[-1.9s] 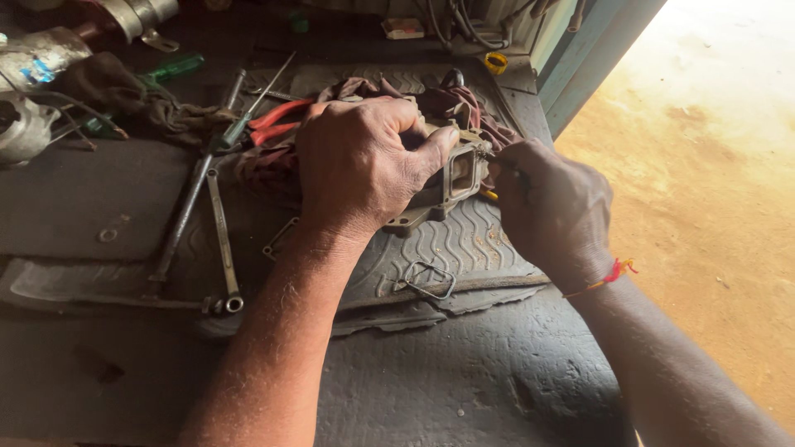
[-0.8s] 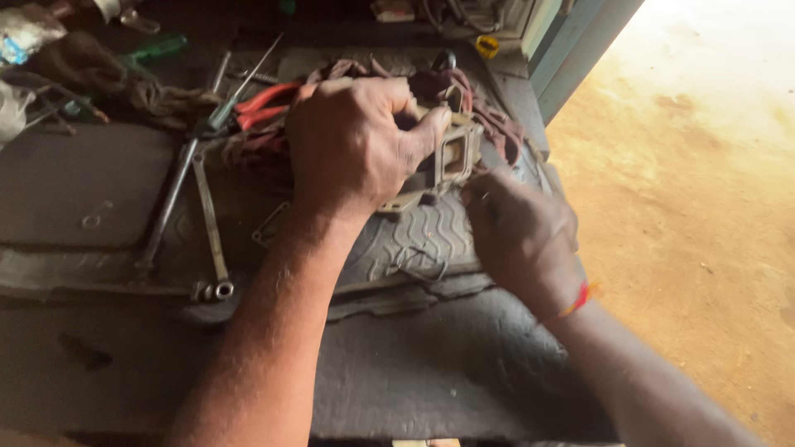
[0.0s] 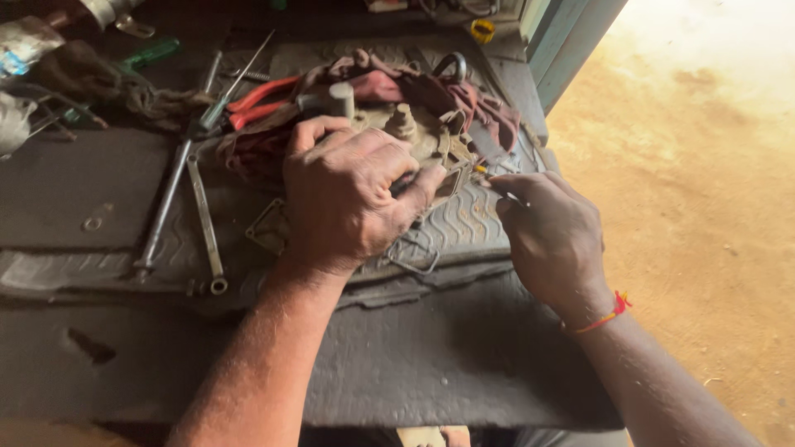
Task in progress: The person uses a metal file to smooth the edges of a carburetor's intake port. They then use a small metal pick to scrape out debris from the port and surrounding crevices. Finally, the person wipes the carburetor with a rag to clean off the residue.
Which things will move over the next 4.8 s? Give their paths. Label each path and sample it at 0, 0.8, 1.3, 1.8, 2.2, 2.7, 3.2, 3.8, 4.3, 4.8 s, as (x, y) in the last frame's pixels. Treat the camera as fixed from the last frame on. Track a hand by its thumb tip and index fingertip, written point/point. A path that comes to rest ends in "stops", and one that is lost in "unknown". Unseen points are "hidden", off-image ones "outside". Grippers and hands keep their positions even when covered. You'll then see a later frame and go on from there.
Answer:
grey metal carburetor body: (395, 149) (411, 155) (409, 144) (410, 146) (404, 148) stops
small thin metal scraping tool: (499, 190) (452, 202) (461, 188) (470, 195) (457, 206) (461, 175) (458, 187) (472, 186) (461, 171) (465, 178)
left hand: (440, 166)/(406, 170) (435, 163)/(402, 167) (432, 159)/(401, 167) (436, 162)/(401, 168) (434, 156)/(398, 165) (434, 153)/(397, 168) stops
right hand: (503, 200)/(497, 183) (465, 216)/(451, 205) (478, 201)/(467, 191) (477, 208)/(464, 198) (472, 211)/(459, 201) (477, 198)/(463, 183) (476, 203)/(457, 188) (471, 197)/(457, 183) (485, 190)/(463, 174) (473, 194)/(459, 181)

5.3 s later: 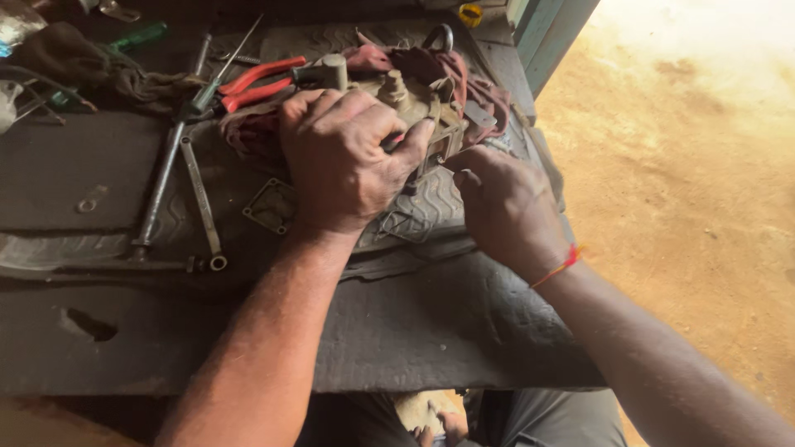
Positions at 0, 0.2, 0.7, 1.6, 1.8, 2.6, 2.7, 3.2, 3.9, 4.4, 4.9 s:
small thin metal scraping tool: (450, 165) (452, 170) (450, 159) (463, 145) (448, 164) (448, 159) (454, 159) (452, 156) (464, 146) (451, 149) (446, 160)
right hand: (460, 180)/(451, 169) (464, 180)/(452, 167) (464, 165)/(459, 167) (476, 173)/(461, 154) (454, 177)/(448, 162) (454, 164)/(450, 154) (458, 162)/(452, 155) (465, 163)/(459, 155) (467, 165)/(460, 156) (454, 157)/(450, 154) (445, 158)/(451, 160)

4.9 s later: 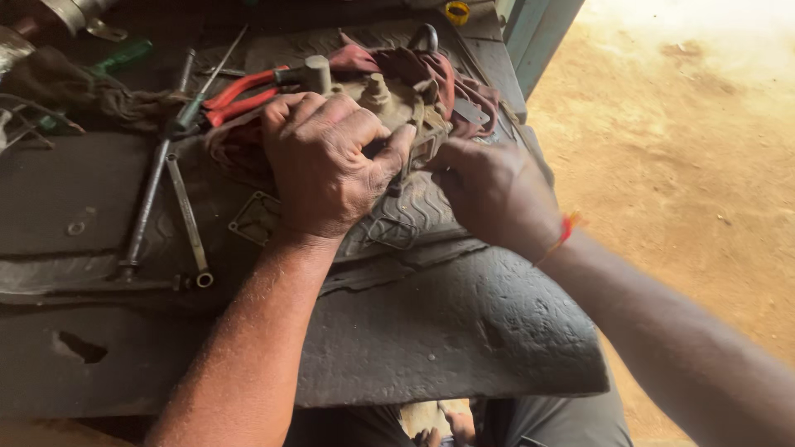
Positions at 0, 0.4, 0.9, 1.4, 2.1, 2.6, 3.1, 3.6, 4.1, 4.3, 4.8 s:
grey metal carburetor body: (384, 123) (382, 121) (385, 120) (381, 130) (364, 131) (364, 92) (358, 119) (366, 119) (354, 131) (359, 131) (361, 122)
small thin metal scraping tool: (431, 168) (438, 174) (447, 182) (456, 189) (458, 74) (501, 72) (485, 87) (502, 84) (482, 84) stops
maroon cloth rag: (437, 77) (437, 77) (437, 77) (437, 77) (423, 77) (444, 45) (422, 58) (432, 59) (415, 79) (416, 74) (418, 69)
left hand: (410, 126)/(375, 144) (408, 127)/(373, 143) (412, 129)/(375, 142) (409, 148)/(377, 156) (305, 76)/(287, 83) (349, 104)/(310, 51) (341, 118)/(309, 67) (352, 121)/(320, 72) (320, 98)/(316, 82) (308, 88)/(307, 88) (369, 162)/(303, 60)
right hand: (430, 166)/(436, 167) (435, 163)/(442, 168) (441, 162)/(444, 169) (453, 189)/(454, 185) (447, 91)/(435, 94) (469, 83)/(460, 72) (469, 96)/(459, 88) (478, 96)/(466, 78) (467, 92)/(448, 85) (470, 83)/(441, 78) (470, 86)/(446, 85)

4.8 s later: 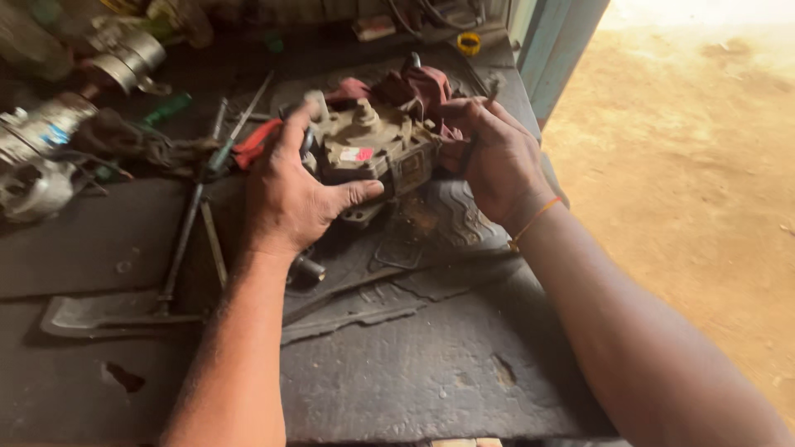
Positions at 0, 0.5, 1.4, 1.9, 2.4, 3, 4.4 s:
grey metal carburetor body: (369, 153) (344, 127) (343, 140) (341, 139) (342, 141) (339, 142) (347, 136)
small thin metal scraping tool: (489, 96) (431, 129) (444, 106) (390, 134) (383, 144) (389, 156) (372, 135)
left hand: (378, 191)/(310, 100) (320, 140)/(273, 98) (320, 145)/(289, 112) (322, 142)/(292, 111) (327, 141)/(293, 109) (324, 144)/(286, 109) (332, 140)/(287, 111)
right hand: (477, 105)/(453, 106) (444, 141)/(422, 137) (455, 138)/(446, 109) (417, 166)/(395, 136) (410, 172)/(389, 145) (411, 176)/(390, 152) (406, 171)/(379, 144)

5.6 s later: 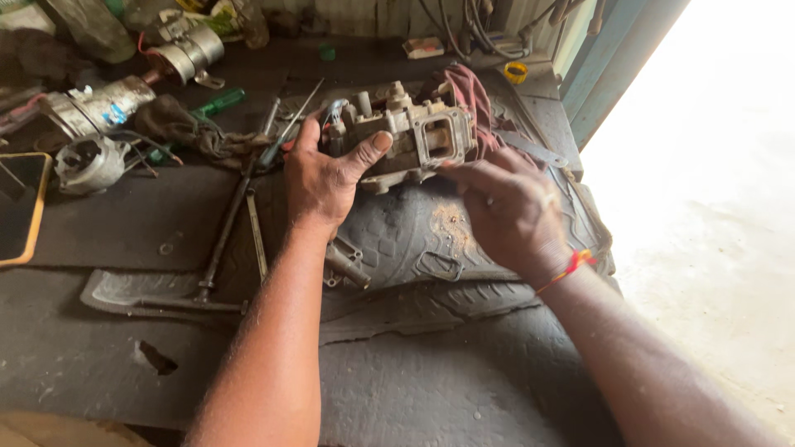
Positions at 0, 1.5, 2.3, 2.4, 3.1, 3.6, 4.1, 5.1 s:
grey metal carburetor body: (400, 138) (407, 140) (409, 150) (408, 152) (410, 155) (405, 155) stops
small thin metal scraping tool: (447, 171) (474, 163) (481, 167) (470, 169) (433, 173) (499, 152) (488, 154) (481, 171)
left hand: (389, 140)/(348, 116) (394, 142)/(348, 107) (405, 169)/(355, 112) stops
right hand: (466, 184)/(448, 168) (475, 166)/(476, 158) (471, 165)/(468, 155) (464, 169)/(461, 159) (449, 179)/(446, 169) (500, 153)/(494, 148) (486, 154)/(479, 149) (492, 175)/(490, 175)

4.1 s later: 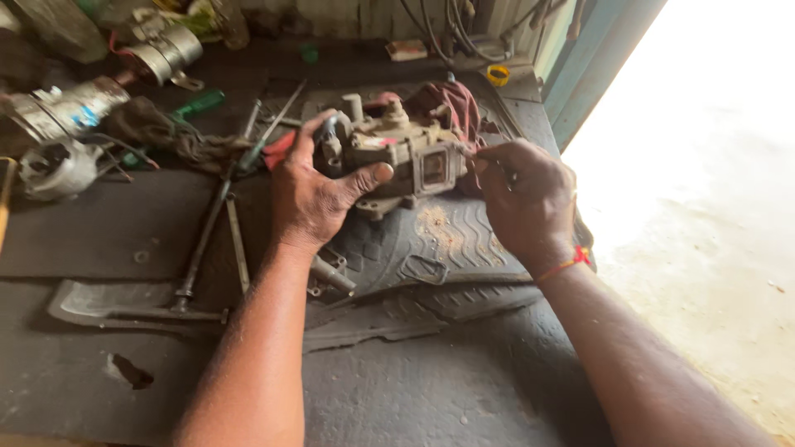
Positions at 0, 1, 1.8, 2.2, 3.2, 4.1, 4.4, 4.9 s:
small thin metal scraping tool: (478, 159) (470, 175) (465, 161) (465, 168) (455, 235) hidden hidden hidden
maroon cloth rag: (452, 109) (452, 109) (452, 109) (452, 109) (452, 109) (452, 109) (452, 109) (467, 121)
thin black square gasket: (424, 269) (424, 269) (424, 269) (424, 269) hidden (454, 218) (492, 195) (466, 191)
left hand: (390, 173)/(338, 115) (390, 175)/(339, 119) (384, 174)/(334, 120) (384, 174)/(335, 118) (417, 289)/(414, 260) (442, 197)/(442, 202) (466, 192)/(466, 190) (456, 188)/(445, 190)
right hand: (477, 159)/(469, 154) (482, 179)/(480, 179) (482, 170)/(479, 170) (482, 178)/(476, 176) (478, 224)/(470, 221) (487, 169)/(495, 164) (496, 173)/(499, 167) (513, 138)/(518, 158)

